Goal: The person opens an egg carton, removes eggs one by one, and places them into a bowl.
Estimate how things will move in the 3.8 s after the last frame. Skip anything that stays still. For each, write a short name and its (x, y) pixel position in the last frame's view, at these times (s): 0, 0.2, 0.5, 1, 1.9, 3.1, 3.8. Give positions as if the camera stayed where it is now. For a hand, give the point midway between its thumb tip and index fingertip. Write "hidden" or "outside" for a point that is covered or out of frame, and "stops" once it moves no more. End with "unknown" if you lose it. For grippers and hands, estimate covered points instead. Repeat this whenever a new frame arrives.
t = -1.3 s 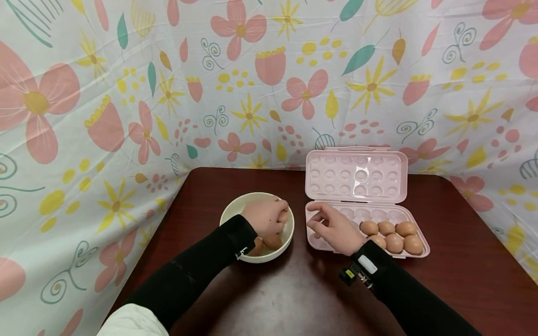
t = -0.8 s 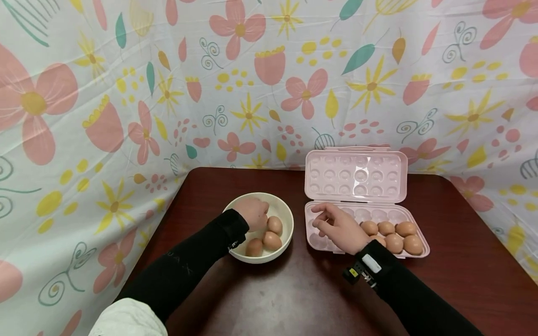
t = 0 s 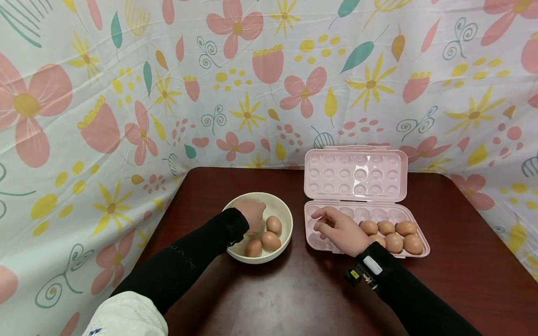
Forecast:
brown egg: hidden hidden hidden hidden (353, 235) (339, 232) (325, 228)
left hand: (265, 222) (265, 221) (266, 222) (296, 223) (331, 238) (335, 233) (335, 233)
right hand: (323, 222) (323, 223) (323, 225) (345, 220) (356, 236) (342, 224) (324, 221)

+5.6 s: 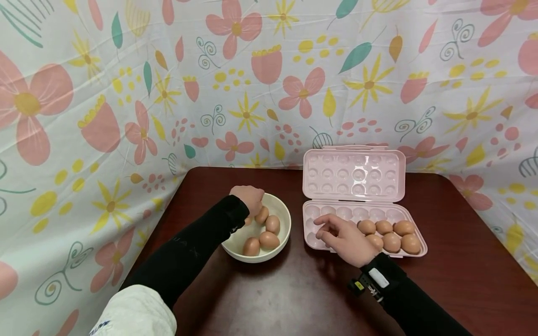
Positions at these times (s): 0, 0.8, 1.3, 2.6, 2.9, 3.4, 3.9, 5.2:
brown egg: (366, 227) (366, 227) (366, 227) (362, 226) (362, 226) (354, 226) (330, 228) (271, 221)
right hand: (324, 229) (324, 234) (331, 232) (368, 221) (368, 220) (359, 219) (338, 221) (324, 223)

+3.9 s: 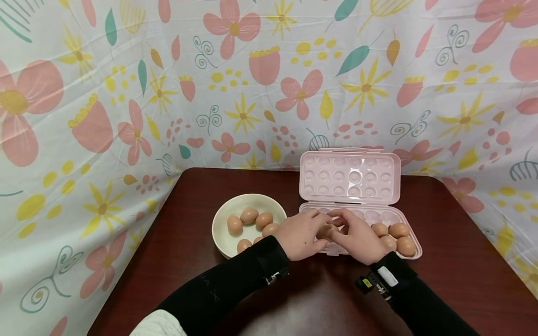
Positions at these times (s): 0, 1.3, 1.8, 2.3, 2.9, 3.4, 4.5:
brown egg: (328, 231) (268, 223) (246, 231) (240, 238) stops
left hand: (338, 233) (277, 227) (255, 228) (254, 237) (277, 227) (318, 234) (343, 247)
right hand: (335, 224) (321, 225) (322, 229) (323, 231) (333, 231) (359, 229) (370, 235)

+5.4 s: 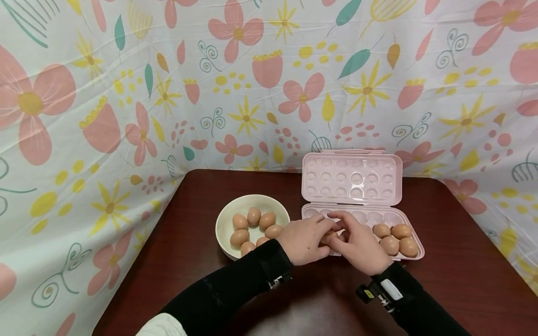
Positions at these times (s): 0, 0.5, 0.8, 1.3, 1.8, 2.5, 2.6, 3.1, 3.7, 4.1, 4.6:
brown egg: (331, 237) (311, 233) (275, 212) (259, 223) (259, 229) (254, 229) stops
left hand: (342, 239) (321, 234) (285, 216) (269, 222) (274, 231) (278, 225) (284, 220) (323, 231) (341, 247) (342, 250) (341, 241)
right hand: (335, 225) (325, 227) (334, 230) (335, 235) (337, 239) (347, 239) (353, 237) (383, 234) (390, 233) (390, 234) (394, 232)

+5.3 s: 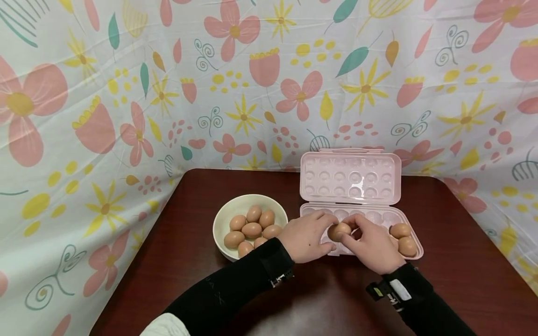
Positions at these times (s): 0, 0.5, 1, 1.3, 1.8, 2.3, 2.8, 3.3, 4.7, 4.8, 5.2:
brown egg: (340, 231) (331, 234) (322, 237) (313, 237) (279, 224) (263, 232) (260, 235) hidden (255, 237) stops
left hand: (344, 234) (341, 237) (332, 238) (323, 237) (286, 228) (270, 235) (270, 234) (295, 227) (338, 253) stops
right hand: (348, 230) (335, 234) (327, 236) (323, 234) (330, 237) (333, 237) (334, 238) (337, 238) (387, 240) stops

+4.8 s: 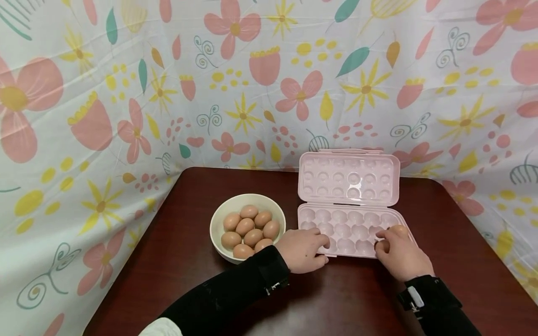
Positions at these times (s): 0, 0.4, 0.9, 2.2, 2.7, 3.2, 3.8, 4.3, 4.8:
brown egg: (382, 245) (384, 245) (380, 238) (309, 236) (261, 201) (246, 205) (242, 209) stops
left hand: (335, 254) (334, 254) (334, 251) (319, 239) (272, 203) (259, 210) (253, 211) (275, 209) (317, 230)
right hand: (386, 240) (388, 241) (384, 232) (315, 228) (333, 218) (336, 221) (338, 224) (341, 224) (355, 226)

